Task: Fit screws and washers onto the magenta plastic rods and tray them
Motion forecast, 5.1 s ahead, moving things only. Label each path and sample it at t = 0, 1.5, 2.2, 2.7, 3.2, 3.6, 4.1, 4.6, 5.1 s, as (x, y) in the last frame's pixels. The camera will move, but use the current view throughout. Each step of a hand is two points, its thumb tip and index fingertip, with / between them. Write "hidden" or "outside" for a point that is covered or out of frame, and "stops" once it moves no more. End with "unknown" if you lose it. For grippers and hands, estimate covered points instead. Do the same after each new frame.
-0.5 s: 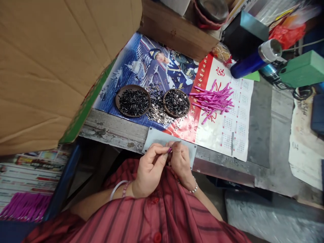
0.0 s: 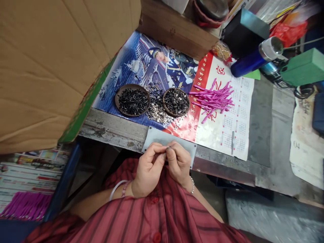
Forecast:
left hand: (166, 153)/(169, 152) (164, 146)/(164, 143) (167, 149)/(167, 147) (166, 152)/(166, 152) (169, 155)/(170, 154) (169, 154)/(169, 153) (167, 153)/(169, 150) stops
right hand: (169, 148)/(168, 158) (170, 146)/(167, 143) (168, 147)/(168, 148) (169, 146)/(169, 153) (173, 145)/(171, 156) (171, 149)/(171, 164) (171, 149)/(169, 153) (170, 148)/(168, 158) (169, 148)/(169, 150)

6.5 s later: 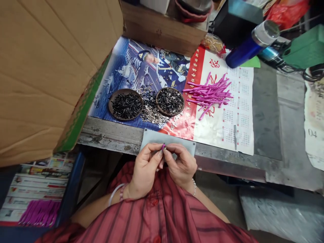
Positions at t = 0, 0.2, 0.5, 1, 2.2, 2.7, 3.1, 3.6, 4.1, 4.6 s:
magenta plastic rod: (163, 146) (164, 146) (164, 147) hidden (168, 150) (170, 149) (171, 148) (173, 147) (171, 147) (166, 145)
left hand: (163, 151)/(163, 148) (164, 152)/(164, 150) (163, 153)/(164, 151) (164, 154)/(166, 153) (166, 156)/(168, 154) (147, 143)/(156, 145) (153, 142)/(160, 145) (173, 149)/(173, 148) (172, 154)/(170, 149) (163, 153)/(163, 149)
right hand: (166, 149)/(165, 149) (167, 150)/(166, 150) (166, 149)/(166, 150) (168, 146)/(166, 155) (168, 149)/(168, 159) (195, 148)/(188, 159) (211, 154)/(202, 163) (181, 155)/(181, 160) (173, 149)/(171, 154) (169, 143)/(169, 148)

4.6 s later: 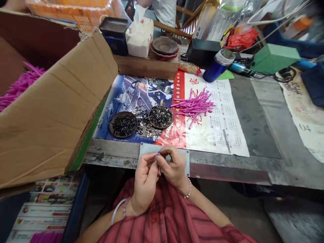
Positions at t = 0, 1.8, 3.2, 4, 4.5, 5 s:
magenta plastic rod: (157, 155) (157, 154) (158, 162) (103, 194) (87, 202) (87, 220)
left hand: (156, 163)/(157, 159) (155, 160)/(154, 157) (154, 167)/(159, 164) (100, 186)/(105, 182) (81, 200)/(90, 192) (79, 229)/(86, 220)
right hand: (158, 153)/(160, 157) (159, 154)/(156, 159) (162, 157)/(165, 165) (122, 182)/(127, 183) (97, 220)/(100, 217) (95, 208)/(110, 216)

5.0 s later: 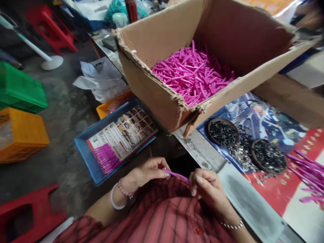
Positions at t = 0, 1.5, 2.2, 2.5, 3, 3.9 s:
left hand: (170, 175)/(169, 172) (103, 149)/(100, 147) (233, 165)/(238, 170) (309, 161)/(312, 164) (301, 147)/(296, 146) (254, 185)/(264, 194)
right hand: (194, 175)/(194, 191) (174, 176)/(171, 177) (281, 209)/(267, 206) (298, 233)/(296, 226) (316, 239)/(315, 235) outside/(301, 204)

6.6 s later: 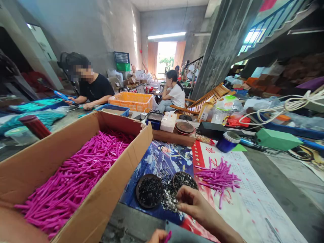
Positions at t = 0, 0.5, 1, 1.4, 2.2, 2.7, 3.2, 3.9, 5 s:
magenta plastic rod: hidden outside outside outside outside outside outside outside (201, 242)
right hand: (175, 206)/(179, 202) (201, 238)/(199, 240) outside outside outside outside outside (220, 218)/(219, 220) (214, 240)/outside

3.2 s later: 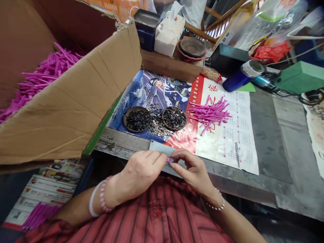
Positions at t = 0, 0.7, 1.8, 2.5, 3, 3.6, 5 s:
magenta plastic rod: (169, 160) (170, 158) (172, 152) (169, 149) (171, 150) (172, 150) (171, 157)
left hand: (164, 162)/(166, 160) (164, 159)/(172, 158) (171, 154)/(174, 152) (171, 152)/(171, 152) (172, 152)/(172, 152) (172, 154)/(172, 152) (168, 164)/(173, 164)
right hand: (170, 163)/(170, 159) (194, 139)/(193, 140) (183, 151)/(182, 153) (178, 154)/(173, 149) (176, 154)/(174, 152) (174, 153)/(173, 150) (174, 158)/(170, 162)

